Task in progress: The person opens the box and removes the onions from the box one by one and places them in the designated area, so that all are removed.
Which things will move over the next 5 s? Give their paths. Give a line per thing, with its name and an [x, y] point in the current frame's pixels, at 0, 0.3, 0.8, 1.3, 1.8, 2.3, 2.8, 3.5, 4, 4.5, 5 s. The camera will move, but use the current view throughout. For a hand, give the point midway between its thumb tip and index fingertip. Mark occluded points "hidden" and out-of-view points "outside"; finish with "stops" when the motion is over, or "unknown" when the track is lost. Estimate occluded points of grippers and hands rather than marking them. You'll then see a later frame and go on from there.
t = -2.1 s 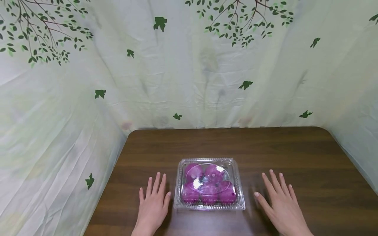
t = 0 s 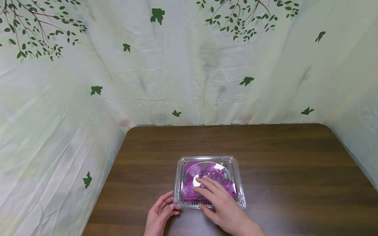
left hand: [168, 198] [169, 199] [168, 201] [169, 201] [170, 200] [169, 200] [169, 198] [169, 199] [170, 198] [172, 196] [180, 188]
right hand: [190, 198] [183, 200] [171, 202] [171, 207] [169, 206] [168, 206] [172, 199] [205, 193] [215, 193] [216, 195] [218, 194]

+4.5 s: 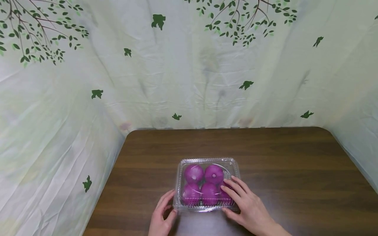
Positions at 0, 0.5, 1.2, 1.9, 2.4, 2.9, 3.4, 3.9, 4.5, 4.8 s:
clear plastic clamshell box: [209, 184] [210, 183] [209, 182] [209, 181] [209, 177] [209, 174] stops
left hand: [172, 199] [180, 191] [180, 190] unknown
right hand: [216, 198] [218, 197] [230, 189] [235, 162] [233, 150] [230, 153] stops

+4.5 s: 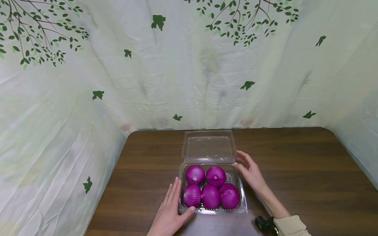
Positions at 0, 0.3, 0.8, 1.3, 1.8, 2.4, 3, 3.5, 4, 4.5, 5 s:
purple onion: [230, 196] [230, 196] [230, 196] [230, 196] [230, 196] [230, 196] [229, 195] [229, 194] [229, 192] [229, 188] [231, 188]
right hand: [230, 157] [231, 157] [234, 159] [235, 166] [228, 184] [220, 195] [215, 196] [216, 198] [216, 196] [218, 192] [220, 190]

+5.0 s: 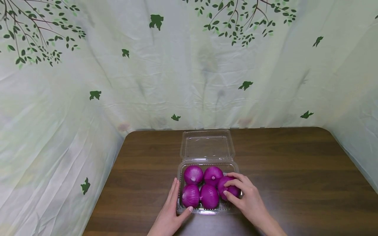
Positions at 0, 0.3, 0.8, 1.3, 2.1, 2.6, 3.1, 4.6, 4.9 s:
purple onion: [229, 188] [231, 187] [235, 183] [242, 178] [253, 171] stops
right hand: [218, 190] [221, 188] [228, 182] [237, 176] [247, 167] [248, 164] [252, 164] [215, 175] [209, 176]

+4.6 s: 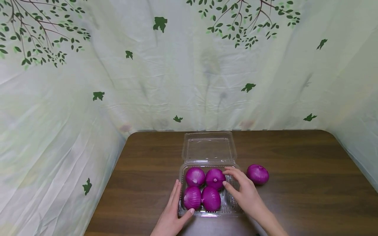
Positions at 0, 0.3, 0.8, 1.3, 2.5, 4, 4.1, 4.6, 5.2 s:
purple onion: [216, 179] [216, 179] [215, 179] [215, 179] [218, 176] [233, 179] [235, 179] [248, 176] [264, 173]
right hand: [217, 178] [211, 178] [207, 178] [206, 180] [212, 174] [229, 178] [231, 178] [245, 176] [262, 173]

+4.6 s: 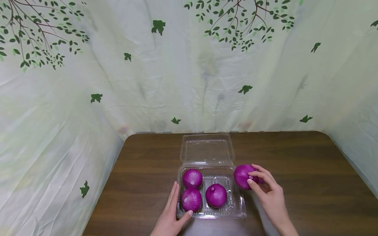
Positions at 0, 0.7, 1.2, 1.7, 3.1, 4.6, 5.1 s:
purple onion: [246, 177] [262, 173] [274, 172] [281, 173] [276, 177] [272, 175] [272, 175]
right hand: [243, 177] [259, 174] [270, 172] [274, 172] [273, 171] [255, 176] [229, 185]

